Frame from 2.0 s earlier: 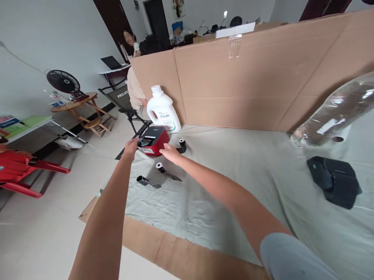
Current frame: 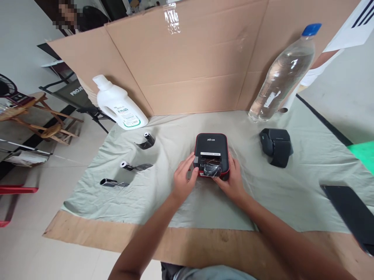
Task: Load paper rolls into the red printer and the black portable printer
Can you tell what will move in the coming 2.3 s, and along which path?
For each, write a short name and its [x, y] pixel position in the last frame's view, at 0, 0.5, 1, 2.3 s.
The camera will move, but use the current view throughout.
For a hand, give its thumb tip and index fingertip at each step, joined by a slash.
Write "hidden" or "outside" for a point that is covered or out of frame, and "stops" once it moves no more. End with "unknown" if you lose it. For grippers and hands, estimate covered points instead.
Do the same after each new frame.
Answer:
left hand: [196, 167]/[197, 157] [198, 169]/[199, 163] [202, 172]/[201, 166] [202, 174]/[209, 168]
right hand: [212, 173]/[229, 150] [214, 174]/[228, 151] [215, 174]/[228, 151] [218, 142]/[215, 142]

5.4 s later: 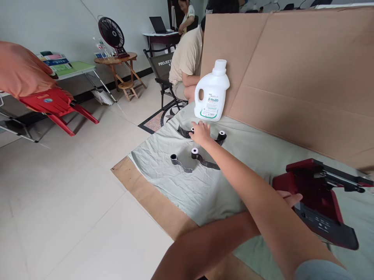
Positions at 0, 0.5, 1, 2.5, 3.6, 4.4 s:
red printer with black lid: hidden [317, 201] [336, 217] [330, 214] [320, 211] [310, 207]
black paper roll with white core: [196, 154] [203, 152] [321, 189] [322, 215] hidden hidden
right hand: [191, 133]/[191, 127] [205, 155]/[204, 149] [345, 198]/[324, 183] outside/[355, 195] [341, 214]/[340, 196] [338, 214]/[334, 197]

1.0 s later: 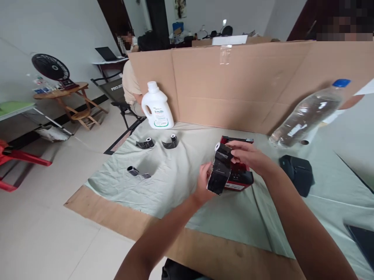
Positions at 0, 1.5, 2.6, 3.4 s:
black paper roll with white core: [223, 152] [232, 170] hidden hidden
left hand: [221, 180]/[214, 162] [233, 186]/[240, 186] [223, 168]/[221, 159] [224, 164]/[220, 153]
right hand: [229, 152]/[224, 148] [253, 146]/[248, 150] [247, 165]/[247, 154] [246, 166]/[246, 156]

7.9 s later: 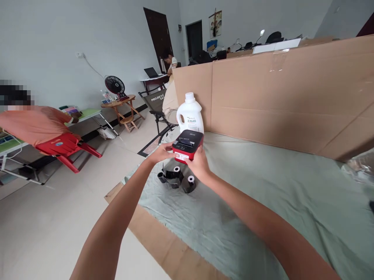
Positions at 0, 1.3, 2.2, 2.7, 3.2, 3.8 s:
black portable printer: [372, 207] outside [315, 228] [318, 228] [325, 238] [321, 230]
red printer with black lid: [188, 145] [179, 145] stops
left hand: [181, 157]/[183, 148] [226, 197]/[236, 196] [265, 221]/[279, 208] [260, 222]/[277, 209] [263, 221]/[278, 209] [265, 223]/[282, 210]
right hand: [187, 158]/[194, 144] outside [282, 228]/[322, 220] [278, 230]/[333, 224] [325, 240]/[317, 222] [316, 210]/[303, 207]

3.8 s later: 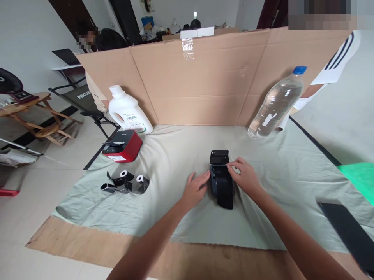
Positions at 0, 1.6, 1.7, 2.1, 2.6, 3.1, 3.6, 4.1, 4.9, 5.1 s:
black portable printer: [221, 179] [206, 175] [207, 174] [209, 173] [215, 179] [224, 181] [223, 181] [223, 182] [221, 185] [221, 185]
black paper roll with white core: [143, 182] [143, 182] [143, 182] [144, 180] [205, 176] [220, 171] [219, 174] [222, 178] hidden hidden
black paper roll with white core: [220, 173] [144, 155] [144, 155] [146, 158] stops
left hand: [203, 187]/[213, 173] [211, 192]/[211, 173] [212, 191]/[212, 172] [213, 189]/[215, 174] unknown
right hand: [228, 165]/[224, 165] [141, 158]/[142, 155] [141, 158]/[143, 154] [147, 180]/[138, 184] [203, 176]/[203, 180] [223, 168]/[217, 166] [226, 170]/[219, 168] [227, 159]/[222, 158] [221, 173]/[220, 167] [214, 178]/[220, 164]

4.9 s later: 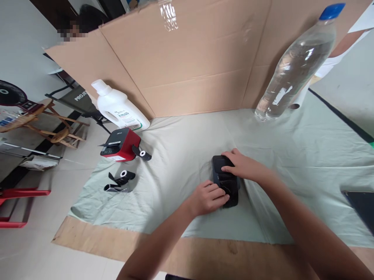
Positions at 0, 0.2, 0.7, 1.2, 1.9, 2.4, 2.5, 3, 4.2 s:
black portable printer: [225, 179] [225, 179] [279, 141] [296, 146] [294, 144] stops
red printer with black lid: [121, 145] [121, 145] [121, 145] [121, 145] [121, 145] [105, 131] [126, 131] [220, 156] [209, 154]
left hand: [226, 197]/[225, 198] [225, 198]/[229, 199] [233, 211]/[241, 194] [235, 213]/[240, 195] [106, 146]/[110, 147] [83, 142]/[90, 143] [104, 141]/[114, 144] [203, 161]/[211, 159] [194, 157]/[195, 148]
right hand: [224, 166]/[223, 159] [216, 173]/[222, 156] [272, 145]/[282, 127] [282, 142]/[299, 131] [117, 159]/[127, 143] unknown

